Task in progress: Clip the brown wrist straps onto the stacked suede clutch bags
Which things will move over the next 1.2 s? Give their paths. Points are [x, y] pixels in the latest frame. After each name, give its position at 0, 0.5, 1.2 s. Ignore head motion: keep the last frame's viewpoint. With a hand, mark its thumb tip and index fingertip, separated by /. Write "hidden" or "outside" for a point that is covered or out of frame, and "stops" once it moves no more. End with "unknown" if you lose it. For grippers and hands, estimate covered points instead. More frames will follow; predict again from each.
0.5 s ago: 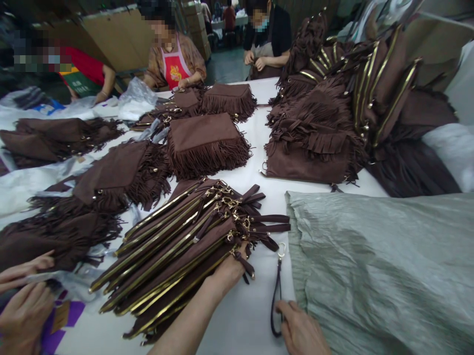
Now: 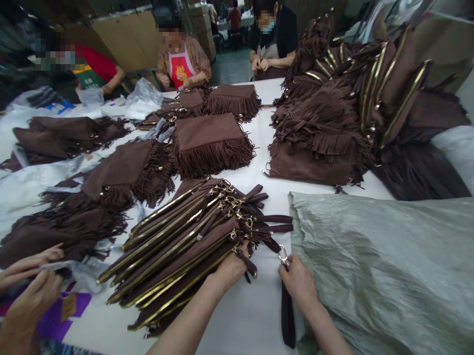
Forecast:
brown wrist strap with gold clasp: [287, 304] [290, 312] [256, 268]
right hand: [284, 265]/[284, 263] [281, 278]/[278, 277] [260, 270]/[254, 262]

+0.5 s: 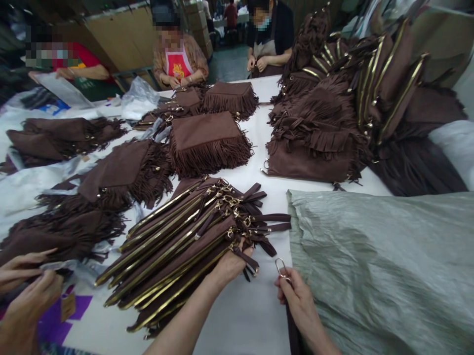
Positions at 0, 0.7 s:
brown wrist strap with gold clasp: [290, 311] [256, 267]
left hand: [248, 252]/[253, 251] [247, 257]/[255, 262]
right hand: [281, 276]/[279, 276] [260, 269]/[254, 261]

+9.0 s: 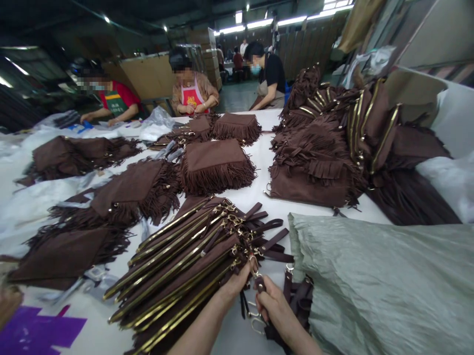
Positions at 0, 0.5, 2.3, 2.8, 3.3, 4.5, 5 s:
brown wrist strap with gold clasp: [261, 292] [267, 294] [257, 269] [254, 268] [252, 267] hidden hidden
left hand: [252, 255]/[253, 265] [252, 260]/[248, 259] [248, 265]/[252, 261] [242, 269]/[246, 261] [247, 269]/[251, 263] [243, 286]/[239, 274] [240, 276]/[243, 275]
right hand: [260, 296]/[257, 292] [263, 299]/[259, 291] [258, 271]/[254, 262] [257, 271]/[252, 261] [254, 272]/[251, 258] [256, 244]/[256, 242] [276, 279]/[271, 280]

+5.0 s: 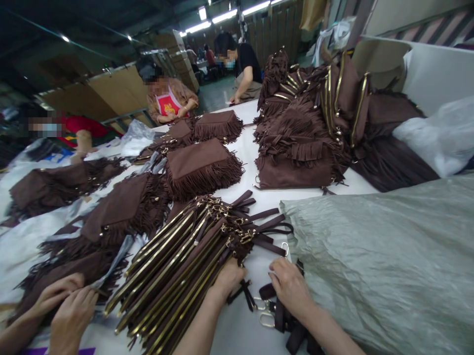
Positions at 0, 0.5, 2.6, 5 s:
brown wrist strap with gold clasp: hidden [285, 278] [262, 274] [249, 272]
right hand: [275, 270]/[270, 271] [278, 263]/[281, 260] [264, 274]/[260, 277] [252, 277]/[247, 273]

